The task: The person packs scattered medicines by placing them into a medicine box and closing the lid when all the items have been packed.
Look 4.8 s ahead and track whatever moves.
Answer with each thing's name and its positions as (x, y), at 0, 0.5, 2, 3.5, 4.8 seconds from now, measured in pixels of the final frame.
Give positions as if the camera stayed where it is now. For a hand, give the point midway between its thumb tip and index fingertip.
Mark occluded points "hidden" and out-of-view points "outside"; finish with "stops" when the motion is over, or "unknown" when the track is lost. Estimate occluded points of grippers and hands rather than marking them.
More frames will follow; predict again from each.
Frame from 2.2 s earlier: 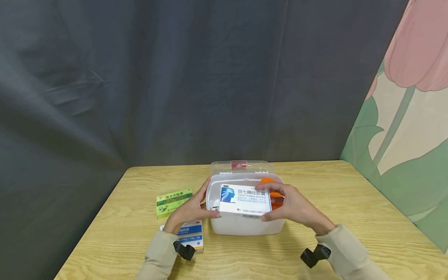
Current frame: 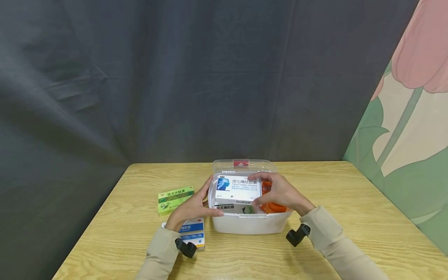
white medicine carton with blue head picture: (238, 189) (237, 191) (233, 202) (233, 206) (235, 206)
right hand: (256, 192) (253, 194) (247, 203) (245, 207) (247, 193)

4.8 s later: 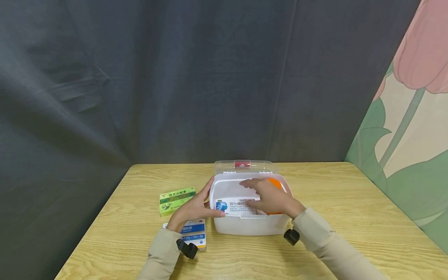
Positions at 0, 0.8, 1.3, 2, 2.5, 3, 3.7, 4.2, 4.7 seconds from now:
left hand: (225, 193) (224, 192) (224, 192) (224, 192) (224, 192) (224, 192) (224, 192) (224, 192) (212, 198)
right hand: (249, 193) (267, 179) (279, 182) (286, 188) (286, 192) (284, 193) (285, 198) (285, 197) (286, 193)

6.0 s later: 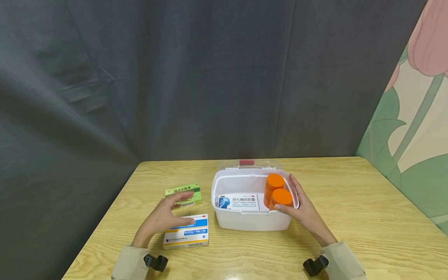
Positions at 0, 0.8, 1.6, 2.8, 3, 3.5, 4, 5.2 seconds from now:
white medicine carton with blue and yellow stripes: (186, 231) (186, 231) (186, 231) (189, 229) (189, 227) (185, 221) (180, 214) (182, 197)
left hand: (199, 205) (189, 213) (186, 223) (184, 228) (183, 226) (177, 223) (172, 217) (173, 200)

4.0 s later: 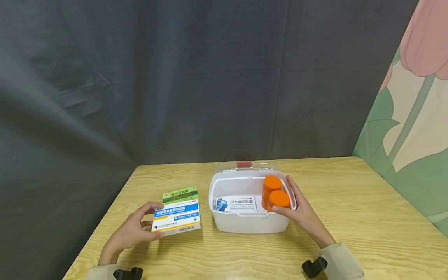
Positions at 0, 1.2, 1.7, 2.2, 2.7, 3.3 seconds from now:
white medicine carton with blue and yellow stripes: (176, 217) (178, 199) (189, 194) (201, 191) (213, 191) (223, 191)
left hand: (169, 220) (170, 203) (181, 198) (192, 195) (205, 194) (215, 193)

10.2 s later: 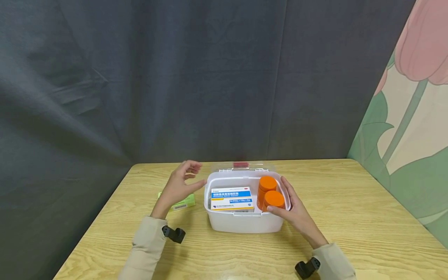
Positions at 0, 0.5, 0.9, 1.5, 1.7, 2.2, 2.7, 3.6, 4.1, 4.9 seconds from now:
left hand: (209, 174) (190, 178) (175, 182) (173, 186) (173, 185) (173, 189) (173, 191) (174, 198) (174, 201) (172, 205)

